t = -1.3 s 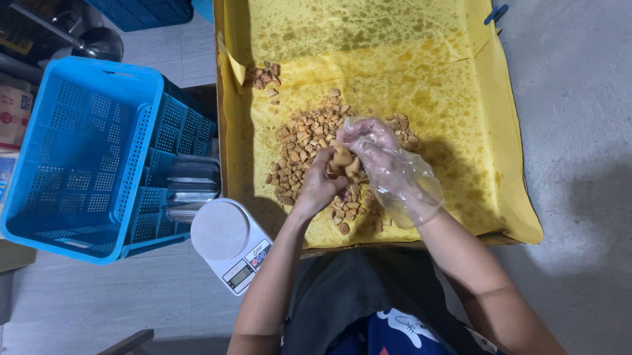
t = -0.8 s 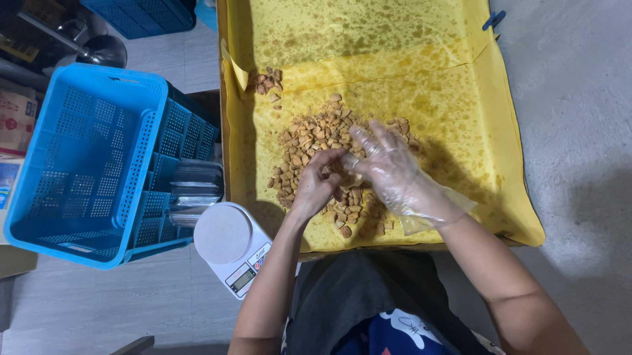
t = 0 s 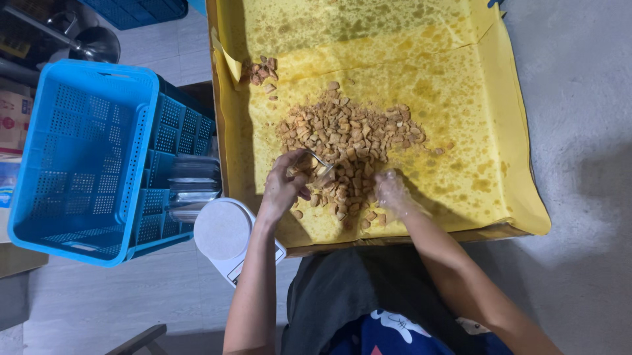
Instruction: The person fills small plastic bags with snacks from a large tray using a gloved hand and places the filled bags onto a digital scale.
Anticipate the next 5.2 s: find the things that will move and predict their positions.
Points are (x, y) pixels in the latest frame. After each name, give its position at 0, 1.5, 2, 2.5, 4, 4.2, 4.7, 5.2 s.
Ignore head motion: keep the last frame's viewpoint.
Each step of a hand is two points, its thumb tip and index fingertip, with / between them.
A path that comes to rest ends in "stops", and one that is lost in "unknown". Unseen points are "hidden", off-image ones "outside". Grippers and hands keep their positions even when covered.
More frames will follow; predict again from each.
clear plastic snack pouch: (316, 176) (188, 235) (164, 255) (155, 261) (180, 238) (184, 205) (212, 177) (242, 183)
left hand: (303, 178)/(301, 150) (174, 250)/(159, 215) (140, 268)/(124, 251) (101, 289)/(93, 294) (169, 241)/(158, 245) (140, 204)/(132, 210) (167, 148)/(157, 159) (203, 188)/(209, 170)
right hand: (376, 191)/(375, 177) (320, 159)/(309, 140) (310, 177)/(299, 162) (318, 173)/(308, 158) (333, 170)/(326, 153) (302, 178)/(295, 162) (293, 186)/(271, 175) (302, 191)/(283, 193)

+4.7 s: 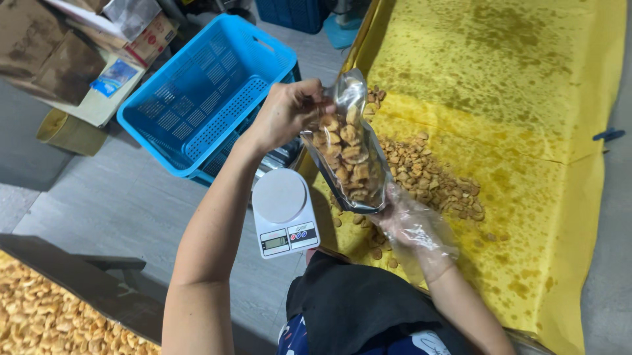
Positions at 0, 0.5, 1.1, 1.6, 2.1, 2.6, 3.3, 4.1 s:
clear plastic snack pouch: (347, 148) (360, 166) (374, 215) (386, 221) (381, 233) (378, 237) (378, 229) (261, 115)
left hand: (331, 109)/(317, 113) (362, 148)/(359, 140) (371, 178)/(352, 176) (375, 173)/(362, 176) (382, 193)/(381, 173) (397, 196)/(384, 192) (349, 188)/(347, 185) (243, 104)/(251, 89)
right hand: (394, 191)/(372, 175) (389, 201)/(370, 195) (434, 212)/(406, 192) (401, 175)/(394, 172) (408, 188)/(399, 179) (401, 187)/(395, 185) (419, 182)/(407, 177) (280, 92)/(262, 83)

